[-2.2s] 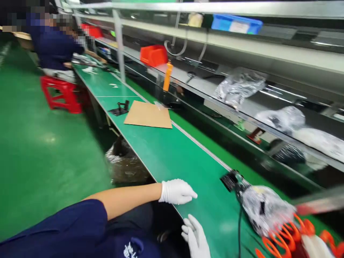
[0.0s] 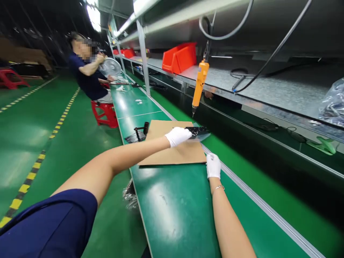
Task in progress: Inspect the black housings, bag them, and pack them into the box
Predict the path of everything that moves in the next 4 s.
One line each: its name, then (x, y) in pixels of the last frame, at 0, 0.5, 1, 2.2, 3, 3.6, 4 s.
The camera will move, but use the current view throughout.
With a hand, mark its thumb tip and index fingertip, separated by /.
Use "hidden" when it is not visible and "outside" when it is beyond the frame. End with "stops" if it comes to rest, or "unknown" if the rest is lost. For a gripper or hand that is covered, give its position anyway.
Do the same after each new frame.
empty clear plastic bag: (200, 137) (180, 241) outside outside stops
left hand: (187, 134)/(187, 137) outside outside unknown
right hand: (209, 155)/(208, 154) (209, 251)/(203, 235) unknown

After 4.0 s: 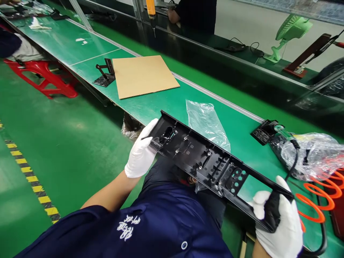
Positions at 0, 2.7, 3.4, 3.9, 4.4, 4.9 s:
long black plastic housing: (215, 168) (212, 161) (224, 148) (221, 151) (220, 152) (222, 156)
left hand: (153, 135)/(156, 120) (150, 112)/(161, 114) (196, 96)/(205, 92) (190, 96)/(193, 92) (191, 97)/(195, 94) (198, 101)/(205, 99)
right hand: (280, 198)/(276, 180) (265, 201)/(262, 180) unknown

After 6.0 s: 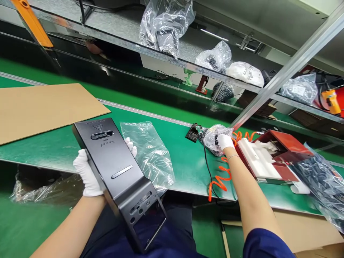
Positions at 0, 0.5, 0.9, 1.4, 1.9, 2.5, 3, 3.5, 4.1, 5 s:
long black plastic housing: (121, 179) (122, 180) (154, 184) (151, 186) (147, 186) (151, 185) (149, 187) (152, 182) (152, 180) (148, 183)
small black insert piece: hidden hidden (165, 142) (148, 136) (138, 136) (137, 136) (135, 135) (130, 134) (137, 130) (133, 138)
left hand: (86, 146)/(115, 134) (77, 148)/(116, 136) (125, 143)/(152, 139) (128, 146)/(144, 141) (126, 149)/(138, 143) (128, 152)/(136, 149) (126, 148)/(136, 148) (123, 146)/(132, 143) (123, 143)/(135, 143) (123, 142)/(130, 142)

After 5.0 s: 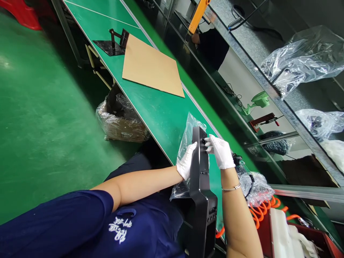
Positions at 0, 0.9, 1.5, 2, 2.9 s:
long black plastic housing: (203, 190) (192, 182) (193, 187) stops
left hand: (200, 140)/(207, 145) (192, 137)/(208, 143) (194, 145)/(207, 152) (194, 147)/(205, 154) (194, 147)/(203, 150)

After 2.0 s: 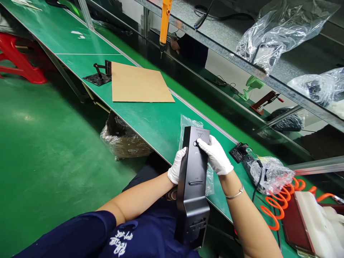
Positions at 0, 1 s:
right hand: (196, 139)/(197, 135) (203, 136)/(203, 135)

